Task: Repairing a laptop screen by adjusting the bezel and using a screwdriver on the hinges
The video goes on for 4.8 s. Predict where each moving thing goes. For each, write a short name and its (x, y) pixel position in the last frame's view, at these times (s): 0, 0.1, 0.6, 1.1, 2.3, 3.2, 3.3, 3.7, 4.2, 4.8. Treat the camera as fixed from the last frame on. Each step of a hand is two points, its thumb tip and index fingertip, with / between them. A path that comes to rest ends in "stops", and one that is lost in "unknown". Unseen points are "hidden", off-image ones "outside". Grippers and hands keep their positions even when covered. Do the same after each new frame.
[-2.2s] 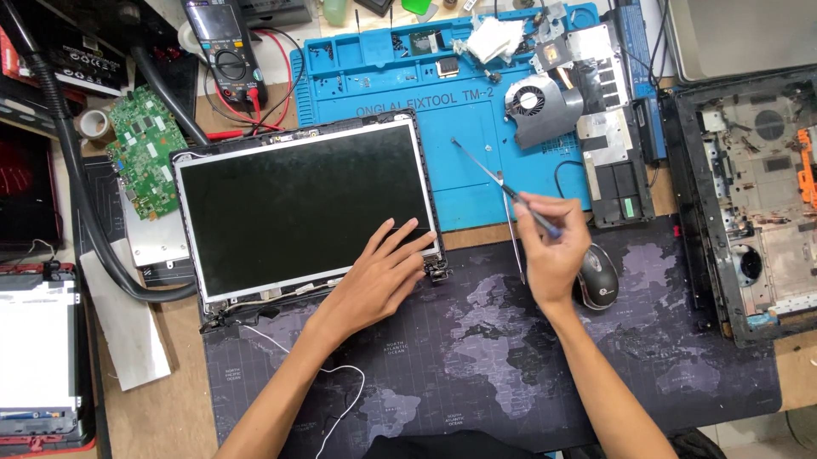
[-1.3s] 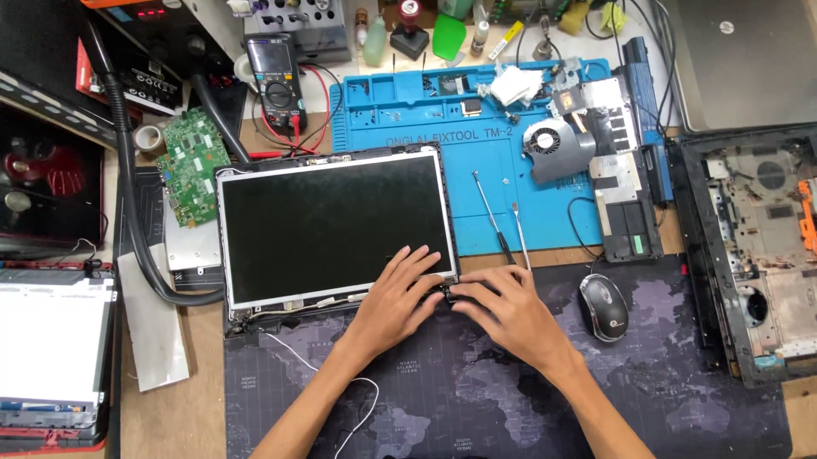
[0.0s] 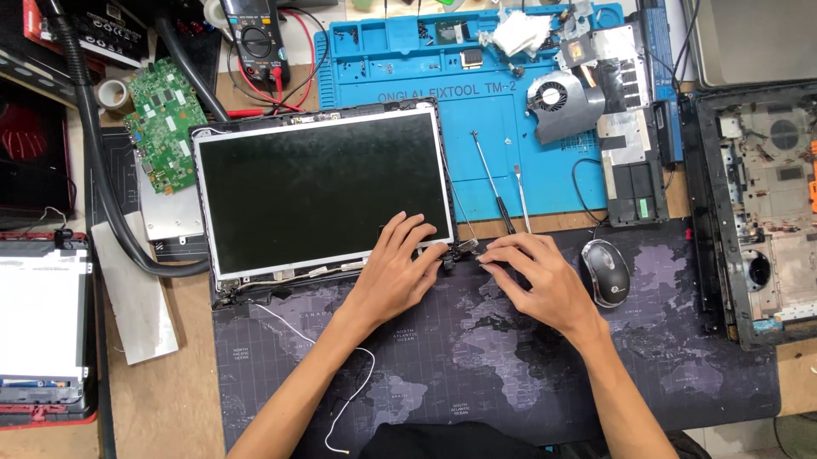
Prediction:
left hand: (438, 260)/(443, 249) (438, 259)/(441, 250) (442, 252)/(440, 251) (447, 249)/(445, 248) (449, 257)/(453, 251) (443, 254)/(446, 255) (443, 254)/(445, 256) (444, 251)/(447, 253) (449, 256)/(449, 256) (453, 253)/(444, 260)
right hand: (489, 267)/(485, 262) (488, 266)/(485, 261) (489, 266)/(484, 261) (488, 266)/(485, 261) (487, 265)/(484, 262) (477, 275)/(481, 262) stops

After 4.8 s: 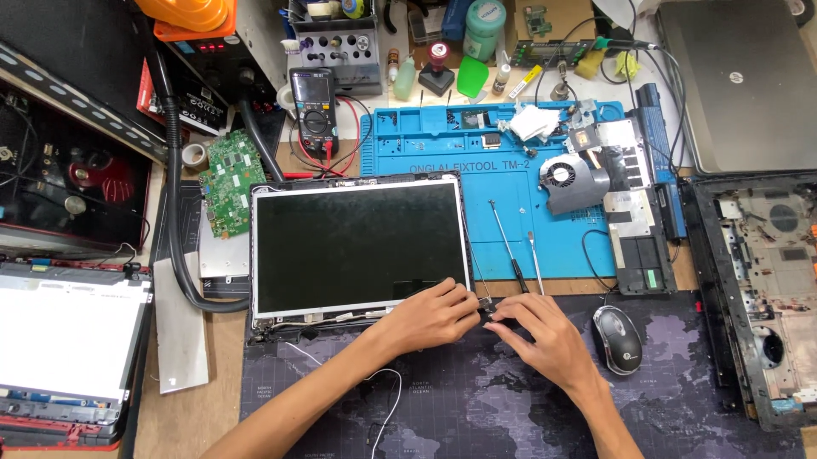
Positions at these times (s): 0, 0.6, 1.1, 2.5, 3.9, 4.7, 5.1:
left hand: (472, 308)/(464, 315) (462, 305)/(459, 313) (459, 310)/(455, 313) (455, 308)/(454, 321) (464, 315)/(459, 313) (472, 313)/(461, 312) (472, 314)/(461, 313)
right hand: (489, 331)/(495, 318) (490, 329)/(495, 318) (492, 324)/(495, 320) (489, 331)/(495, 321) (484, 333)/(485, 322) (485, 333)/(485, 319) (504, 310)/(501, 292)

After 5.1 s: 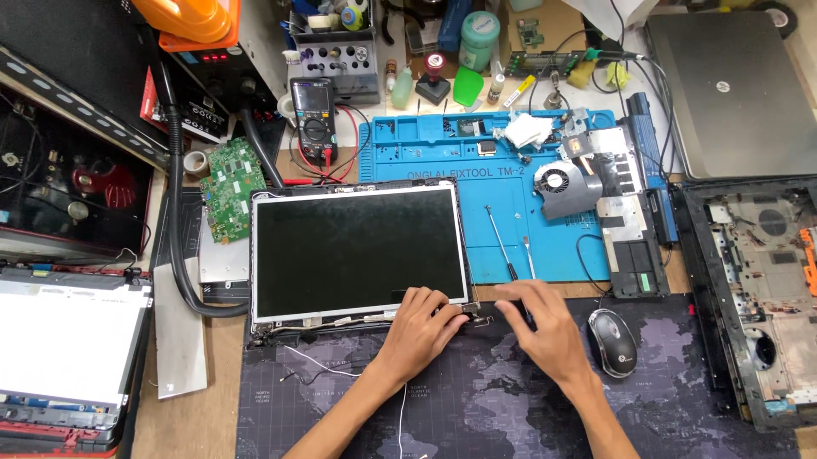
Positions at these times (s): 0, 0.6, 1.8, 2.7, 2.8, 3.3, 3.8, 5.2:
thin metal pry tool: (530, 260) (530, 260) hidden hidden hidden hidden (529, 269) (557, 279)
right hand: (498, 310)/(494, 293) (475, 338)/(475, 317) (490, 227)/(488, 205) (496, 228)/(490, 204) (498, 228)/(489, 201) (519, 263)/(517, 232) (537, 297)/(538, 272) (544, 280)/(541, 273)

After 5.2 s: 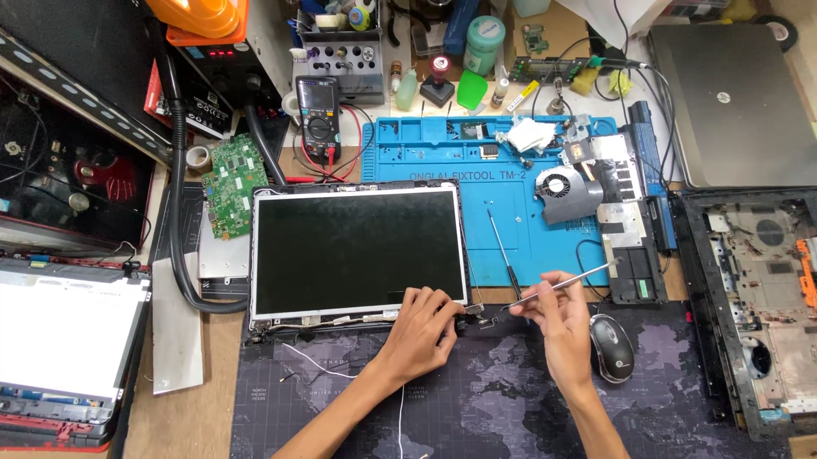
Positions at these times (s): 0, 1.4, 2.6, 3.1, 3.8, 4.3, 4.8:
thin metal pry tool: (559, 286) (559, 284) (555, 291) (553, 293) (563, 299) (567, 306) (548, 305)
left hand: (450, 318)/(459, 314) (457, 307)/(464, 296) (465, 300)/(468, 296) (465, 299)/(466, 295) stops
right hand: (545, 286)/(542, 279) (545, 279)/(544, 274) (527, 291)/(536, 287) (526, 297)/(531, 284) (572, 302)/(559, 271) (543, 309)/(537, 299) (516, 301)/(525, 298)

